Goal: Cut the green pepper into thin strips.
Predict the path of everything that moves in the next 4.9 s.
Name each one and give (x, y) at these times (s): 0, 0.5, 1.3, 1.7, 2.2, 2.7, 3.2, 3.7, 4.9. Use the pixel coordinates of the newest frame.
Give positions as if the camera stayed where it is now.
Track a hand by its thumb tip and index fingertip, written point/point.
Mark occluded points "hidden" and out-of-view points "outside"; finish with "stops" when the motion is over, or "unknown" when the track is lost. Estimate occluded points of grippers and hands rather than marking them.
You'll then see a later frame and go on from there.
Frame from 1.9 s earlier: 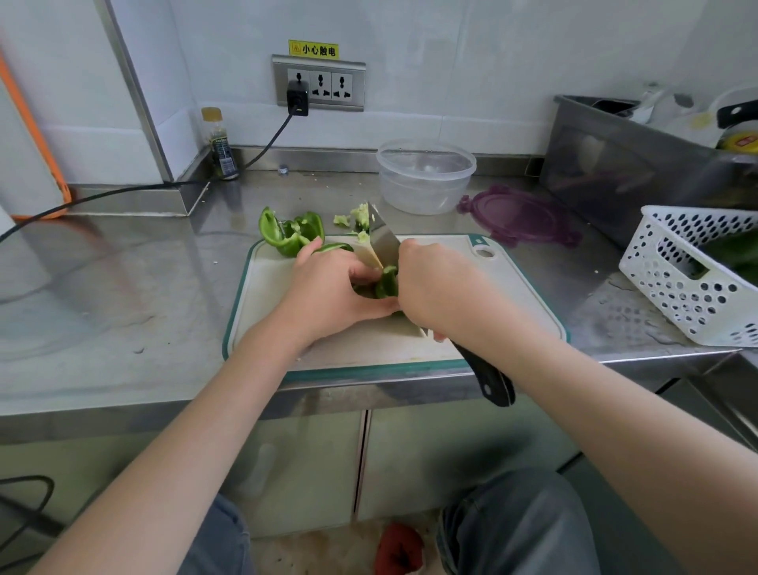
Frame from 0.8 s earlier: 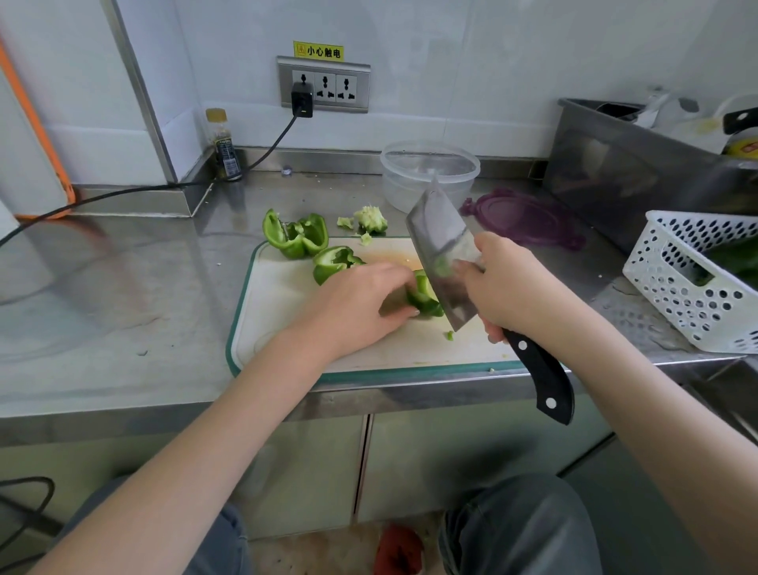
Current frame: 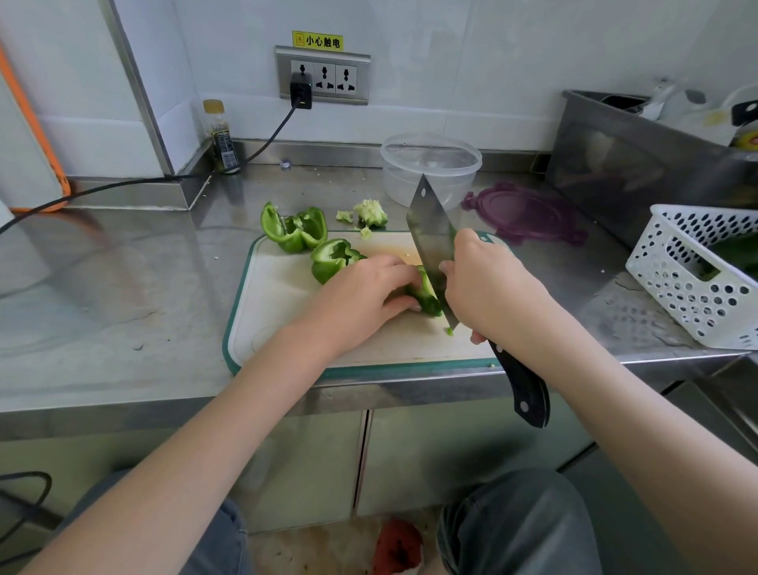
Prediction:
cleaver with black handle: (435, 247) (424, 241) (449, 258) (436, 258) (423, 246) (420, 239) (458, 239) (445, 266) (414, 253)
small green pepper section: (424, 294) (423, 294) (425, 291) (424, 295) (420, 296) (420, 292) (413, 292) (405, 291) (414, 295)
left hand: (417, 299)/(418, 290) (417, 303)/(415, 290) (425, 308)/(421, 293) (426, 312)/(422, 297) (425, 314)/(417, 297) (423, 312)/(420, 296) (415, 308)/(410, 294) (410, 307)/(400, 300) (414, 314)/(404, 295)
right hand: (456, 272)/(459, 267) (447, 272)/(448, 264) (464, 256)/(476, 265) (453, 275)/(468, 284) (441, 273)/(441, 270) (441, 267)/(437, 265) (477, 244)/(481, 247) (470, 282)/(477, 263) (440, 284)/(444, 282)

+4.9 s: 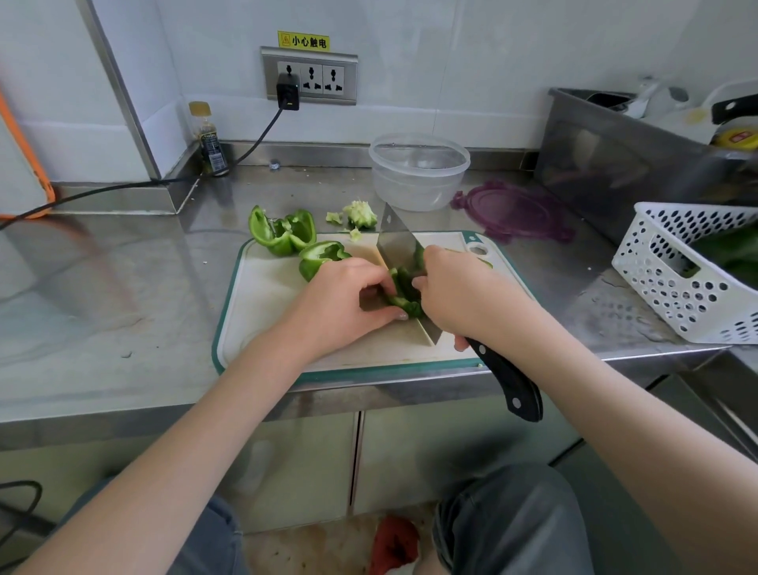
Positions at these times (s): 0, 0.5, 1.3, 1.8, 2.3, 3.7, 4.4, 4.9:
cleaver with black handle: (403, 255) (421, 254) (417, 261) (399, 250) (441, 252) (407, 260) (433, 244) (416, 265)
right hand: (428, 285)/(433, 283) (436, 256)/(444, 264) (432, 267)/(443, 274) (424, 280)/(428, 280) (453, 257)/(460, 261) (424, 270)/(427, 277) (446, 246)/(463, 250) (433, 266)/(447, 278)

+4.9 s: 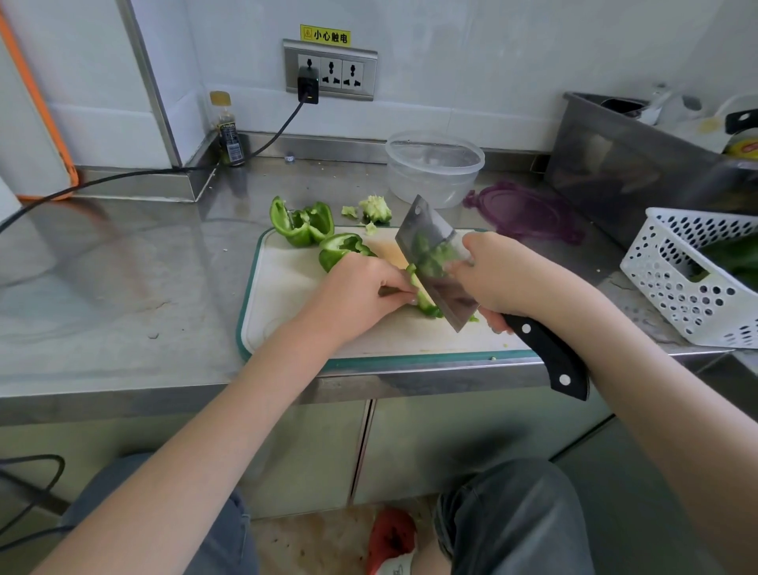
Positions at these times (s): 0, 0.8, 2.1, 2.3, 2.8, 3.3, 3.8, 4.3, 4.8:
cleaver with black handle: (435, 260) (405, 240) (427, 255) (421, 255) (407, 245) (407, 250) (488, 214) (471, 231) (547, 230)
small green pepper section: (423, 295) (420, 296) (420, 293) (420, 298) (417, 296) (417, 297) (418, 282) (417, 282) (490, 294)
left hand: (414, 297)/(422, 287) (410, 296)/(417, 286) (411, 297)/(424, 290) (407, 297)/(418, 289) (407, 295)/(417, 294) (404, 295)/(416, 298) (393, 277)/(417, 260) (408, 301)/(418, 282) (504, 286)/(501, 280)
right hand: (451, 262)/(465, 274) (427, 254)/(430, 261) (440, 267)/(452, 274) (438, 263)/(445, 268) (432, 263)/(434, 266) (436, 267)/(434, 258) (495, 216)/(508, 229) (476, 227)/(487, 226) (560, 232)/(563, 251)

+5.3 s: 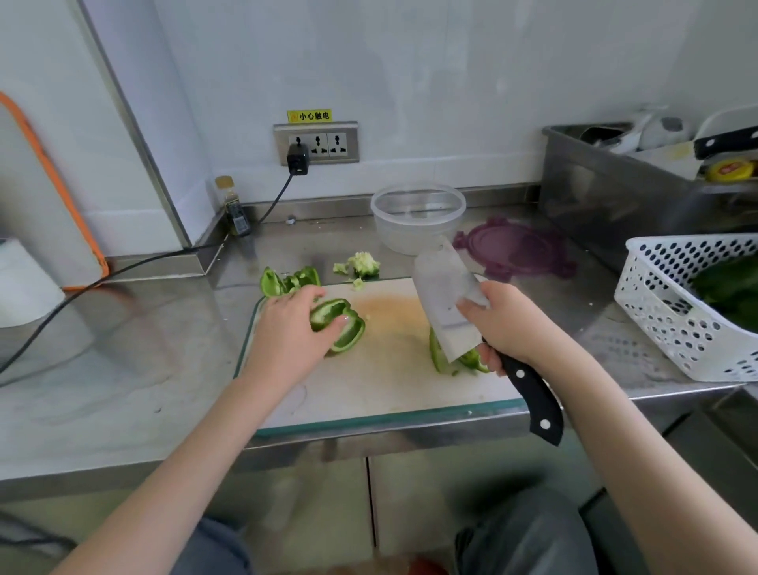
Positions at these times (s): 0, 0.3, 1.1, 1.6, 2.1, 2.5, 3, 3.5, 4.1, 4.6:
cleaver with black handle: (449, 299) (428, 304) (411, 279) (394, 296) (384, 295) (367, 282) (404, 296) (391, 295) (370, 281) (419, 283)
hollow green pepper chunk: (338, 325) (385, 367) (362, 320) (370, 329) (371, 330) (363, 326) (371, 327) (374, 330) (368, 328) (368, 326)
left hand: (349, 315)/(328, 288) (382, 330)/(365, 327) (351, 296)/(359, 287) (390, 327)/(367, 305) (398, 353)/(368, 313) (392, 352)/(364, 306) (380, 333)/(369, 299) (384, 337)/(371, 305) (387, 344)/(370, 306) (383, 344)/(367, 305)
right hand: (458, 297)/(470, 277) (440, 301)/(446, 289) (425, 283)/(436, 300) (406, 301)/(418, 309) (404, 319)/(411, 319) (392, 314)/(392, 307) (417, 295)/(427, 306) (406, 312)/(413, 317) (396, 311)/(394, 300) (435, 289)/(440, 292)

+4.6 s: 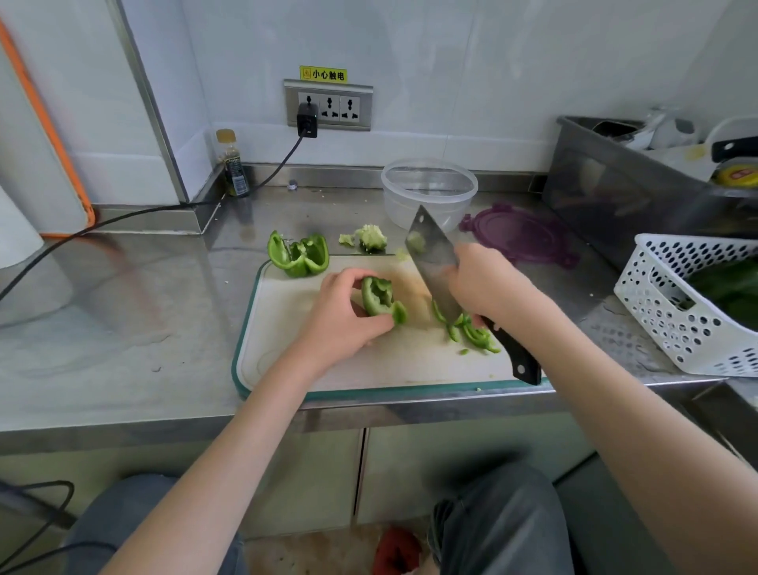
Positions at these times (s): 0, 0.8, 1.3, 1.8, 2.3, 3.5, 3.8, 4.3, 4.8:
cleaver with black handle: (435, 260) (409, 273) (412, 275) (413, 270) (397, 271) (437, 268) (419, 273) (412, 268) (398, 264)
right hand: (451, 267)/(454, 270) (421, 270)/(435, 290) (424, 274)/(433, 282) (424, 262)/(432, 281) (413, 278)/(414, 292) (452, 271)/(461, 278) (434, 277)/(437, 282) (422, 265)/(435, 277) (412, 281)/(417, 283)

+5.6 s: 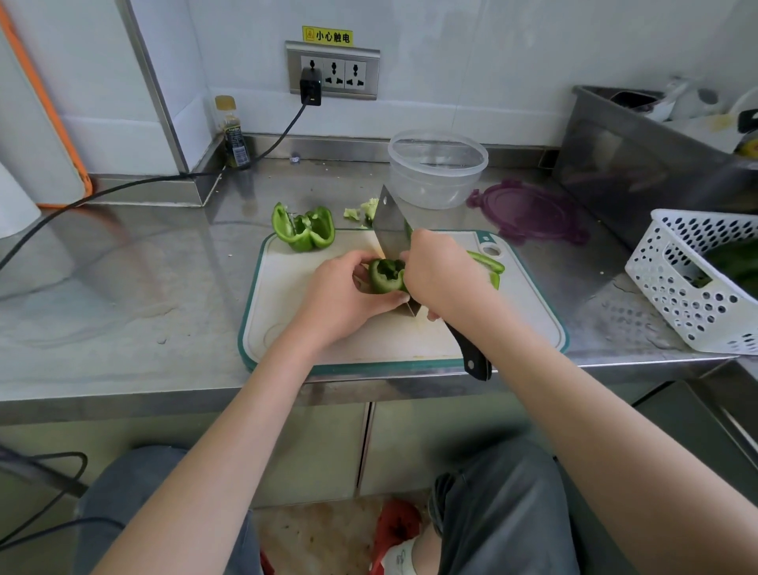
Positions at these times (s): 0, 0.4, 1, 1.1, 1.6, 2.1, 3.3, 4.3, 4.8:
cleaver with black handle: (394, 235) (391, 232) (401, 239) (423, 249) (427, 237) (416, 242) (419, 242) (405, 239) (399, 237)
green pepper strips: (489, 269) (489, 269) (470, 304) (466, 311) stops
right hand: (415, 264)/(415, 258) (415, 266)/(410, 257) (420, 280)/(425, 262) (445, 261)/(444, 266) (442, 242)/(456, 251) (435, 248)/(439, 262) (438, 247)/(442, 252) unknown

